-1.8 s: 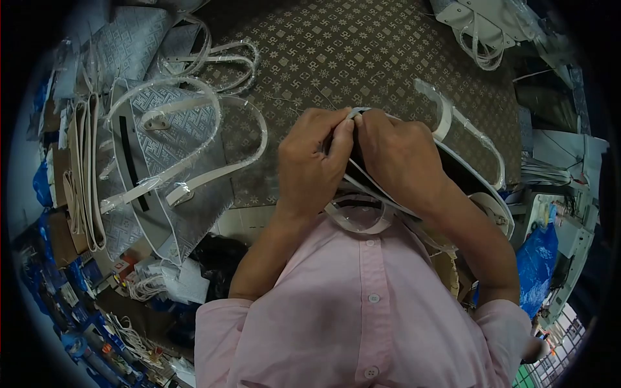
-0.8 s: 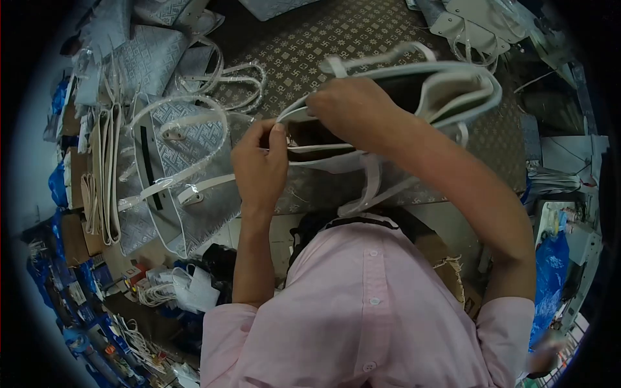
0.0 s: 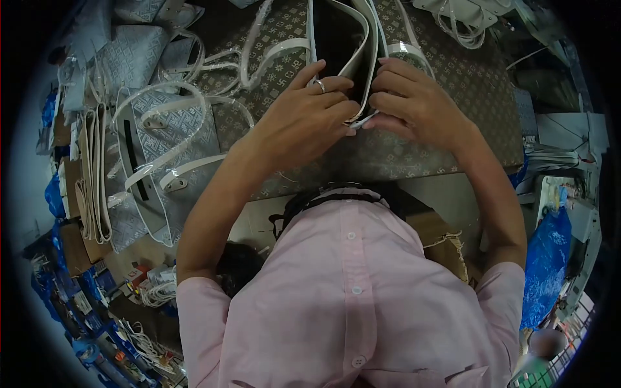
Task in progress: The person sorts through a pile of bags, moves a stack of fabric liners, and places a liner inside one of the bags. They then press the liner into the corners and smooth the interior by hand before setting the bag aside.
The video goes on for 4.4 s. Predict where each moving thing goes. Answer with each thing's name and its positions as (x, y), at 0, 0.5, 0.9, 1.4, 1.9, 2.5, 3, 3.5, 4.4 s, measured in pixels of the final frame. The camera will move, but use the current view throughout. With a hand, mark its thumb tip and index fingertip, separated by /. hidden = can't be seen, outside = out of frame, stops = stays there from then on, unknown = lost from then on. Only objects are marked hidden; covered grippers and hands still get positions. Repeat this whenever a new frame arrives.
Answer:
silver patterned tote bag: (344, 53) (346, 46) (348, 32) (349, 24) (350, 20) (344, 31) (340, 12) (349, 63) (346, 54)
brown fabric liner with cream trim: (357, 50) (357, 45) (358, 30) (359, 18) (360, 15) (356, 29) (349, 10) (365, 34) (345, 58)
left hand: (345, 128)/(353, 109) (341, 129)/(342, 109) (337, 126)/(347, 111) (351, 126)/(348, 116) (356, 129)/(354, 119) (330, 134)/(337, 123) (345, 129)/(350, 119) (283, 168)/(262, 129) outside
right hand: (374, 124)/(382, 106) (363, 125)/(354, 91) (367, 117)/(360, 91) (368, 119)/(364, 98) (372, 129)/(371, 113) (353, 141)/(360, 130) (356, 131)/(368, 123) (330, 61)/(323, 35) (419, 110)/(411, 107)

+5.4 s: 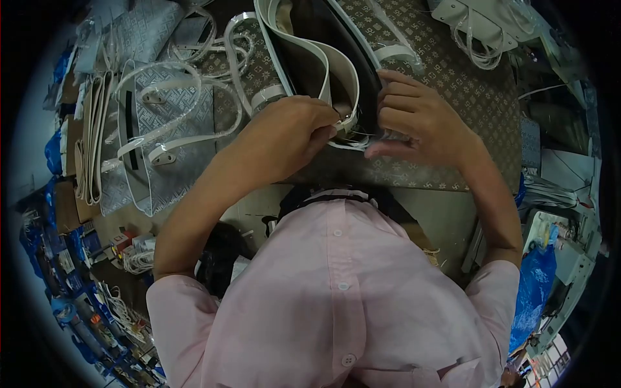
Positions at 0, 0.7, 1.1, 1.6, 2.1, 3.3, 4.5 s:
silver patterned tote bag: (320, 63) (336, 71) (350, 73) (358, 69) (352, 67) (369, 58) (357, 63)
brown fabric liner with cream trim: (322, 58) (337, 65) (354, 69) (365, 68) (357, 65) (369, 58) (360, 62)
left hand: (327, 130)/(331, 120) (335, 142)/(347, 125) (332, 142)/(355, 129) (334, 142)/(360, 141) (331, 137)/(362, 143) (355, 161)/(363, 148) (353, 169)/(362, 157)
right hand: (378, 153)/(379, 126) (377, 145)/(378, 132) (367, 159)/(373, 139) (369, 162)/(380, 152) (363, 160)/(385, 158) (380, 164)/(388, 154) (376, 163)/(376, 154)

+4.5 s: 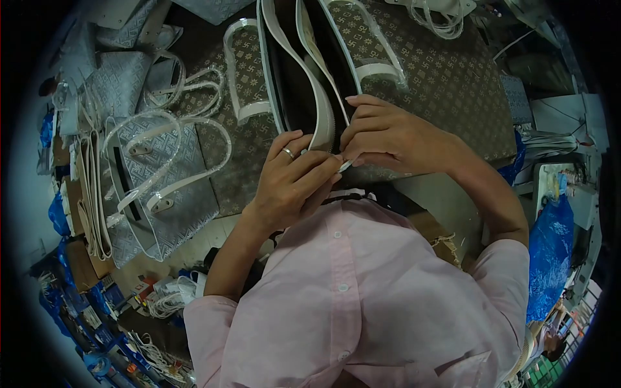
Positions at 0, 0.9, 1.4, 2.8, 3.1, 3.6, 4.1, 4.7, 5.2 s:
silver patterned tote bag: (310, 73) (307, 68) (306, 82) (291, 62) (290, 52) (326, 84) (362, 113) (357, 127) (375, 125)
brown fabric liner with cream trim: (313, 70) (309, 65) (308, 78) (294, 62) (290, 52) (330, 61) (368, 93) (354, 113) (376, 110)
left hand: (335, 176)/(339, 162) (352, 174)/(352, 162) (320, 179)/(325, 159) (320, 170)/(325, 143) (319, 174)/(328, 154) (284, 140)/(283, 123) (269, 50)/(272, 48) (227, 154)/(233, 152) (440, 136)/(456, 105)
right hand: (355, 165)/(352, 156) (366, 164)/(360, 151) (347, 181)/(337, 161) (332, 177)/(342, 168) (336, 181)/(348, 173) (422, 183)/(428, 170) (453, 181)/(473, 175) (459, 118)/(452, 100) (466, 123)/(463, 105)

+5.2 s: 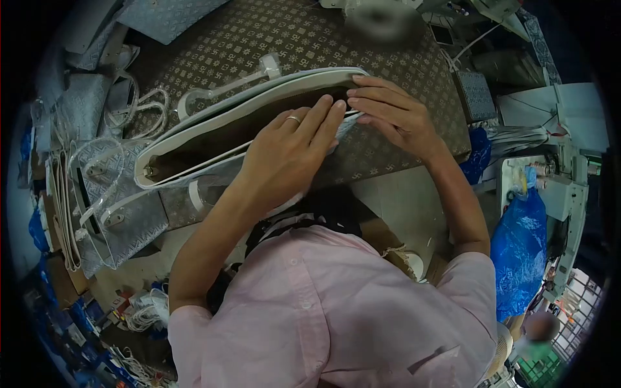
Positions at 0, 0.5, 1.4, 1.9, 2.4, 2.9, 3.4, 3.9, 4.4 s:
silver patterned tote bag: (247, 141) (254, 135) (251, 138) (244, 137) (239, 139) (226, 148) (229, 145) (224, 151) (214, 154)
brown fabric liner with cream trim: (247, 126) (254, 121) (249, 131) (242, 130) (238, 133) (224, 143) (227, 140) (221, 143) (212, 148)
left hand: (323, 141)/(335, 105) (322, 134)/(338, 102) (298, 155)/(317, 124) (285, 157)/(298, 129) (285, 161)/(297, 132) (256, 182)/(261, 147) (258, 177)/(265, 146) (225, 186)/(230, 158) (221, 188)/(219, 163)
right hand: (364, 121)/(352, 103) (364, 117)/(353, 106) (356, 134)/(348, 123) (352, 132)/(343, 126) (335, 140)/(322, 130) (334, 143)/(315, 132) (321, 151)/(300, 139) (314, 153)/(287, 143) (270, 168)/(243, 157)

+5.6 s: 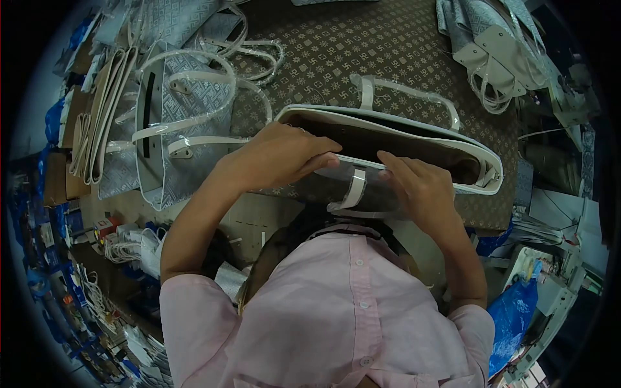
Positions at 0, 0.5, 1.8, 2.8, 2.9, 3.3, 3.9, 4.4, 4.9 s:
silver patterned tote bag: (386, 155) (383, 155) (426, 168) (429, 169) (427, 167) (423, 172) (416, 166) (418, 168) (418, 163)
brown fabric liner with cream trim: (386, 145) (383, 146) (434, 156) (439, 156) (437, 154) (433, 156) (427, 152) (429, 152) (424, 147)
left hand: (336, 160)/(333, 151) (343, 176)/(350, 159) (413, 143)/(441, 132) (438, 135)/(435, 129) (437, 135)/(435, 129) (435, 142)/(451, 134) (420, 129)/(454, 125) (412, 126)/(456, 126) (373, 115)/(395, 102)
right hand: (386, 176)/(381, 154) (371, 180)/(377, 170) (496, 171)/(498, 166) (494, 165)/(489, 150) (491, 164)/(487, 151) (485, 159)/(481, 140) (483, 155)/(478, 139) (483, 151)/(478, 138) (468, 135)/(467, 126)

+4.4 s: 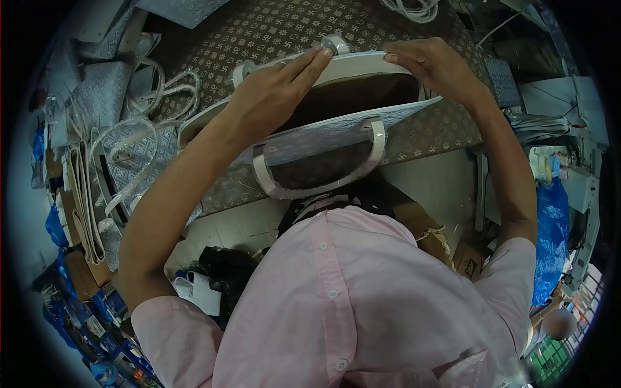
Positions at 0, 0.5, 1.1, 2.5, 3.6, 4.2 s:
silver patterned tote bag: (320, 118) (311, 114) (299, 114) (284, 121) (271, 117) (266, 119)
brown fabric liner with cream trim: (323, 96) (308, 94) (294, 98) (276, 102) (261, 106) (258, 107)
left hand: (293, 81)/(333, 51) (239, 99)/(248, 74) (250, 98)/(248, 93) (200, 125)/(209, 93) (188, 109)/(201, 101) (189, 122)/(196, 110)
right hand: (389, 58)/(379, 49) (357, 52)/(356, 43) (358, 57)/(351, 44) (314, 60)/(271, 64) (282, 70)/(232, 78) (245, 90)/(220, 87)

